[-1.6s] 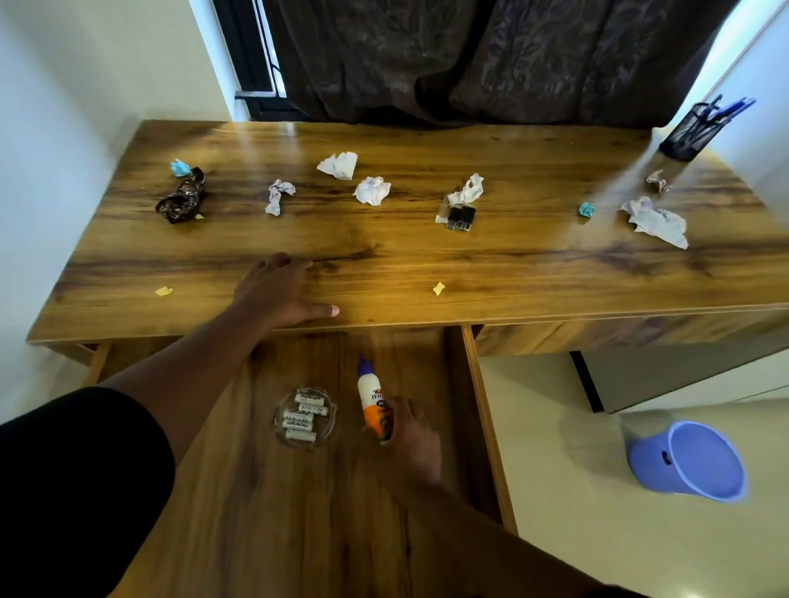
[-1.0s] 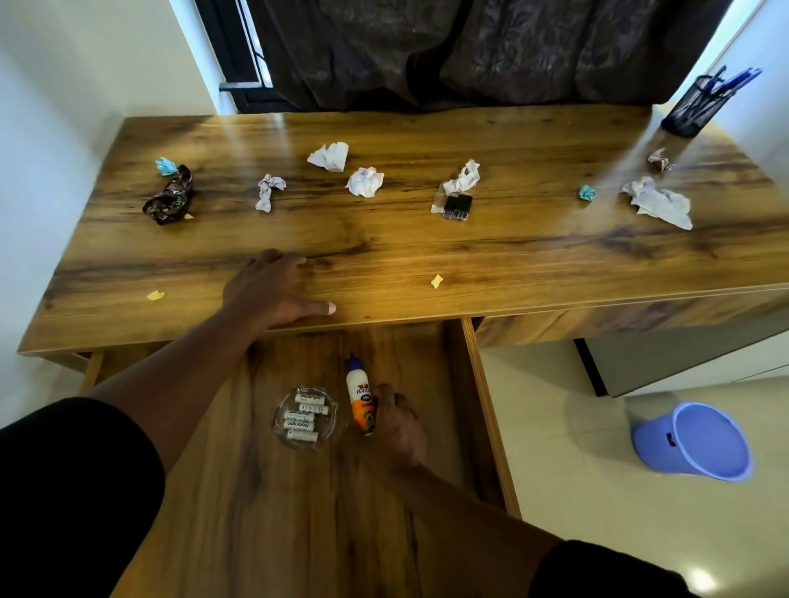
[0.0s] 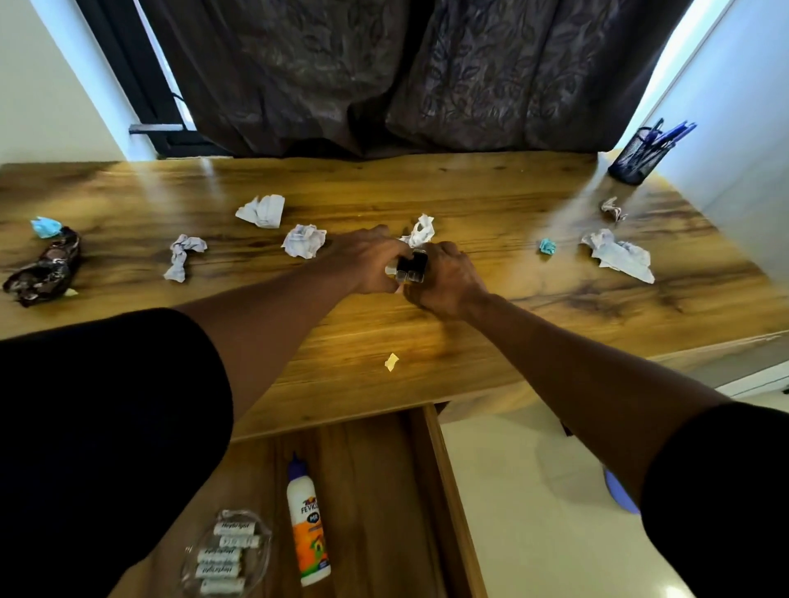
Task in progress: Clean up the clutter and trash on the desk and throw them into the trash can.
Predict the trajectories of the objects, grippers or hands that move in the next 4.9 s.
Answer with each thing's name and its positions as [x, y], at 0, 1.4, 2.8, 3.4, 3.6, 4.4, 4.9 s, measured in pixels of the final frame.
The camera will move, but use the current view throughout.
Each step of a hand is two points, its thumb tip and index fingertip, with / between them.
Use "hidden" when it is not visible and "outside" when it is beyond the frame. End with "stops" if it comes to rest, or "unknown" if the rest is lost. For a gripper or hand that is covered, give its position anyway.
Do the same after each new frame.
narrow black USB drive: [402, 266] [292, 567] outside outside stops
wide black USB drive: [418, 265] [331, 540] outside outside stops
wooden desk drawer: [314, 530] [314, 530] [314, 530] outside outside outside [195, 563]
left hand: [401, 292]/[409, 254] outside/[292, 511] outside outside outside outside outside/[231, 573]
right hand: [405, 292]/[423, 255] [329, 570]/[332, 476] outside outside outside outside outside/[290, 574]

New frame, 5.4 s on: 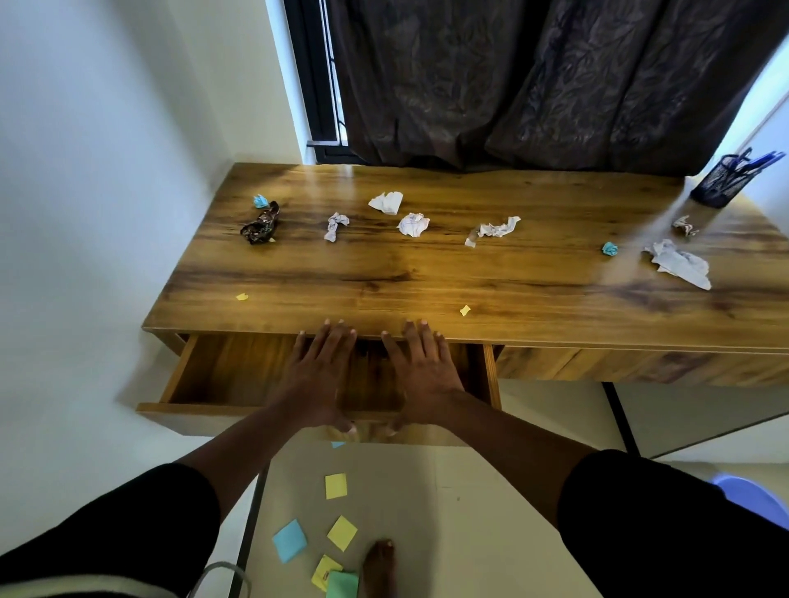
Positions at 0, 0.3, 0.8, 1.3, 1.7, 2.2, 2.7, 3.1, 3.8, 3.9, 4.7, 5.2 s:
wooden desk drawer: [327, 388] [327, 383] [331, 376] [334, 365] [331, 358] [325, 356] [334, 360] [334, 360] hidden hidden hidden hidden
crumpled white paper ball: [413, 224] [413, 224] [413, 224] [413, 224] [413, 224] [413, 224] [413, 224] [413, 224] [413, 224] [410, 226] [360, 220] [325, 226]
left hand: [358, 434]/[348, 334] [360, 410]/[356, 313] [360, 386]/[359, 309] [358, 363]/[357, 313] [353, 353]/[357, 314] [353, 338]/[361, 306] [341, 369]/[348, 335] [378, 335]/[368, 309] [378, 236]/[384, 248] [377, 235]/[388, 248] [346, 197]/[368, 202] [320, 199]/[341, 205]
right hand: [387, 429]/[388, 331] [390, 410]/[387, 314] [392, 389]/[388, 316] [396, 363]/[397, 310] [398, 353]/[395, 319] [393, 342]/[389, 311] [392, 341]/[391, 316] [389, 325]/[397, 314] [406, 212]/[409, 222] [411, 211]/[412, 221] [378, 184]/[379, 181] [363, 193]/[368, 198]

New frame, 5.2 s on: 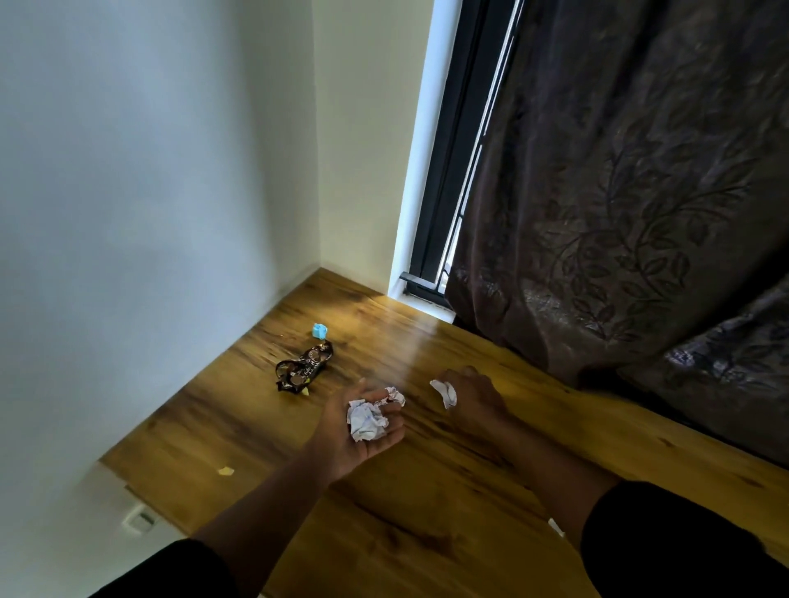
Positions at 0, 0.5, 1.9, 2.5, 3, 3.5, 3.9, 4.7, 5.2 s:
crumpled white paper ball: [366, 420] [350, 397] [327, 415] [293, 416] [283, 416] [315, 416] [304, 423] [227, 490] [208, 482]
folded white paper scrap: [444, 392] [360, 375] [334, 412] [310, 400] [303, 405] [332, 402] [305, 419] [242, 460] [223, 450]
twisted white paper scrap: [393, 396] hidden [324, 386] [295, 426] [283, 432] [318, 430] hidden hidden hidden
light blue crumpled paper: [319, 330] [319, 330] [319, 330] [319, 330] [317, 331] [303, 354] [307, 417] outside outside
tiny pale yellow scrap: [304, 391] [304, 391] hidden hidden hidden hidden hidden [305, 392] [289, 405]
left hand: [374, 384]/[397, 399] [345, 352]/[380, 371] [298, 366]/[349, 383] [270, 382]/[319, 388] [263, 381]/[309, 390] [294, 384]/[342, 393] [279, 392]/[323, 391] [207, 461]/[256, 451] [180, 458]/[233, 443]
right hand: [434, 380]/[439, 383] [354, 396]/[351, 351] [333, 387]/[316, 365] [335, 348]/[323, 336] [315, 338]/[317, 335] [315, 352]/[307, 345] [320, 405]/[307, 405] [303, 396]/[304, 390] [285, 408]/[285, 414]

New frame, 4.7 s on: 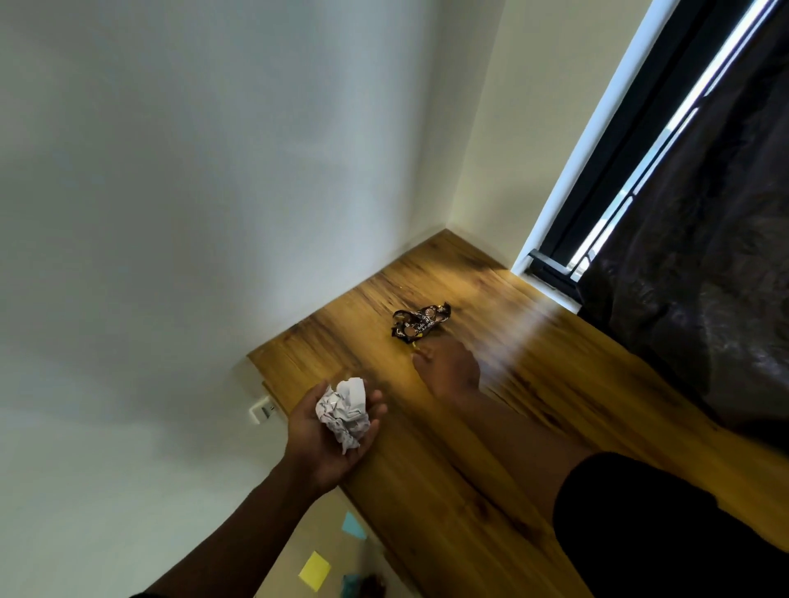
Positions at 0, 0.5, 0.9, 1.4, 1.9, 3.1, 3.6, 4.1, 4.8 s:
crumpled white paper ball: [343, 414] [328, 402] [312, 388] [269, 406] [264, 415] [459, 536] [493, 568] [515, 539] [491, 511]
folded white paper scrap: [353, 392] [337, 379] [317, 365] [275, 382] [270, 391] [470, 507] [508, 539] [508, 515] [508, 486]
tiny pale yellow scrap: [414, 348] [399, 355] [330, 379] [293, 412] [287, 422] hidden hidden hidden hidden
small yellow paper scrap: [338, 397] [338, 397] [338, 397] [338, 397] [337, 378] [465, 513] [500, 541] [521, 515] [499, 493]
small yellow paper scrap: hidden hidden hidden hidden hidden outside outside [540, 562] [513, 530]
left hand: [330, 384]/[370, 388] [310, 375]/[351, 375] [290, 361]/[329, 361] [247, 382]/[290, 375] [238, 392]/[283, 384] [445, 503]/[484, 495] [476, 520]/[534, 545] [495, 489]/[549, 527] [481, 470]/[525, 489]
right hand: [416, 350]/[416, 345] [399, 357]/[398, 363] [338, 381]/[332, 373] [342, 393]/[340, 381] [337, 385]/[333, 383] outside outside [561, 541]/[552, 521] [661, 553]/[667, 506]

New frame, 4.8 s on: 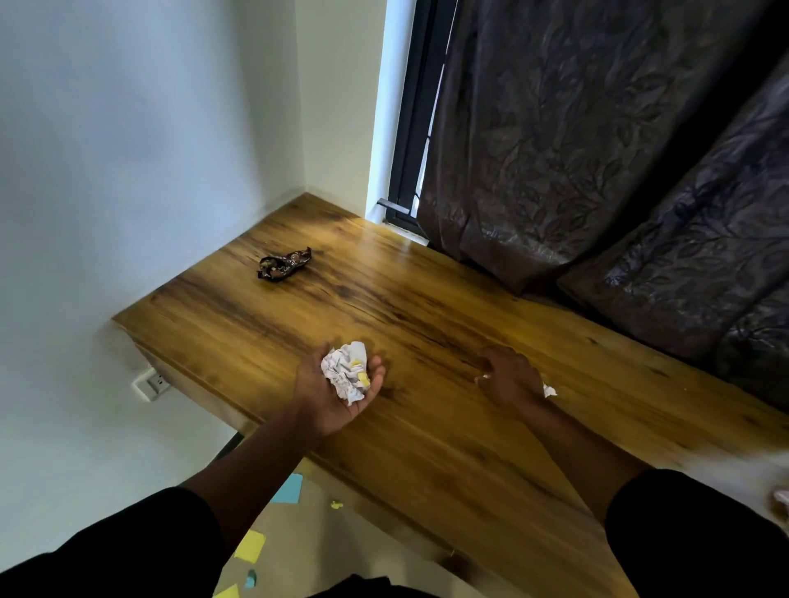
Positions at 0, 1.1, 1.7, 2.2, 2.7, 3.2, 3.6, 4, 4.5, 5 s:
crumpled white paper ball: [346, 372] [489, 392] [553, 393] [583, 420] [605, 428] [611, 422] [581, 413] [595, 414] hidden hidden
folded white paper scrap: [356, 351] hidden hidden [596, 401] [615, 408] [620, 405] [587, 394] [604, 398] hidden hidden
long twisted white tissue: [530, 387] [557, 373] [646, 392] [701, 471] outside outside outside outside [779, 424] [732, 412]
teal crumpled paper ball: [663, 486] [663, 486] [663, 486] [661, 485] [653, 437] [609, 445] [571, 434] [583, 437] [623, 447] [613, 450]
left hand: [333, 344]/[370, 351] [477, 351]/[514, 364] [552, 386]/[587, 394] [596, 399]/[604, 412] [608, 405]/[631, 420] [612, 405]/[638, 426] [594, 398]/[588, 400] [605, 401]/[616, 407] [643, 397]/[674, 421] [662, 416]/[659, 423]
right hand: [475, 376]/[479, 348] [485, 373]/[487, 359] [541, 388]/[555, 366] [672, 495]/[651, 462] [659, 449]/[664, 435] [617, 455]/[617, 424] [619, 528]/[632, 459] [663, 474]/[672, 456] [644, 426]/[659, 417] [648, 437]/[641, 435]

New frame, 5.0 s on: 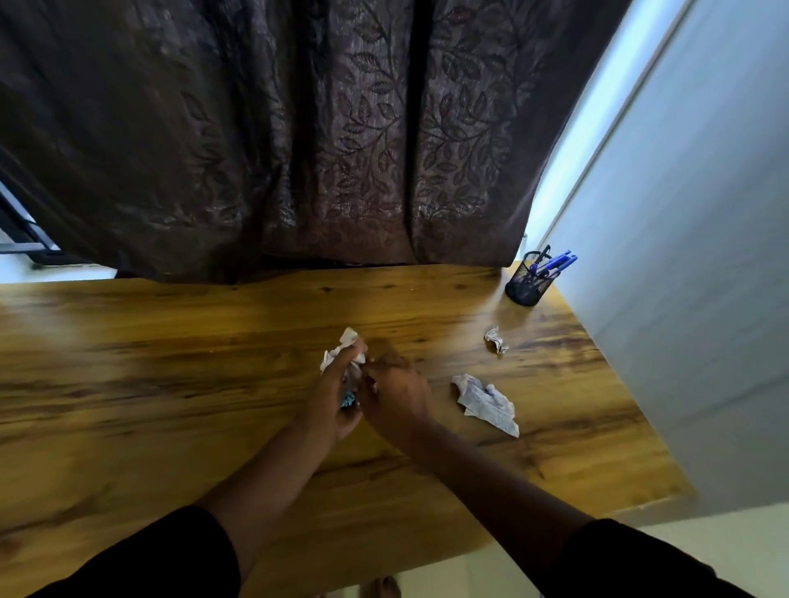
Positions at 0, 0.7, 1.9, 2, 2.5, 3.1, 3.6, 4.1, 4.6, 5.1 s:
small yellow paper scrap: hidden [400, 415] [400, 415] [400, 415] [400, 415] [401, 409] [398, 346] hidden hidden hidden
long twisted white tissue: [341, 351] [407, 348] [457, 346] [448, 345] [386, 346] [347, 356] [400, 347] [427, 341] [449, 347] [430, 374]
teal crumpled paper ball: [348, 399] [396, 388] hidden hidden hidden hidden hidden hidden hidden hidden
large white tissue: [487, 404] [490, 405] [423, 379] [418, 378] [379, 373] [349, 379] [385, 381] [407, 376] [424, 375] [402, 405]
small crumpled printed paper: [496, 340] [496, 340] [496, 340] [496, 340] [496, 340] [496, 340] [496, 340] [496, 340] [493, 344] [407, 356]
left hand: [366, 346]/[370, 352] [408, 345]/[403, 347] [421, 326]/[434, 336] [421, 329]/[426, 335] [367, 333]/[381, 336] [346, 350]/[354, 353] [395, 343]/[398, 344] [415, 355]/[416, 353] [434, 359]/[427, 356] [400, 379]/[399, 379]
right hand: [361, 374]/[361, 372] [485, 411]/[474, 386] [426, 334]/[419, 312] [418, 337]/[407, 309] [394, 322]/[370, 319] [401, 410]/[391, 413] [398, 355]/[395, 350] [427, 358]/[418, 349] [499, 355]/[489, 339] [408, 366]/[409, 359]

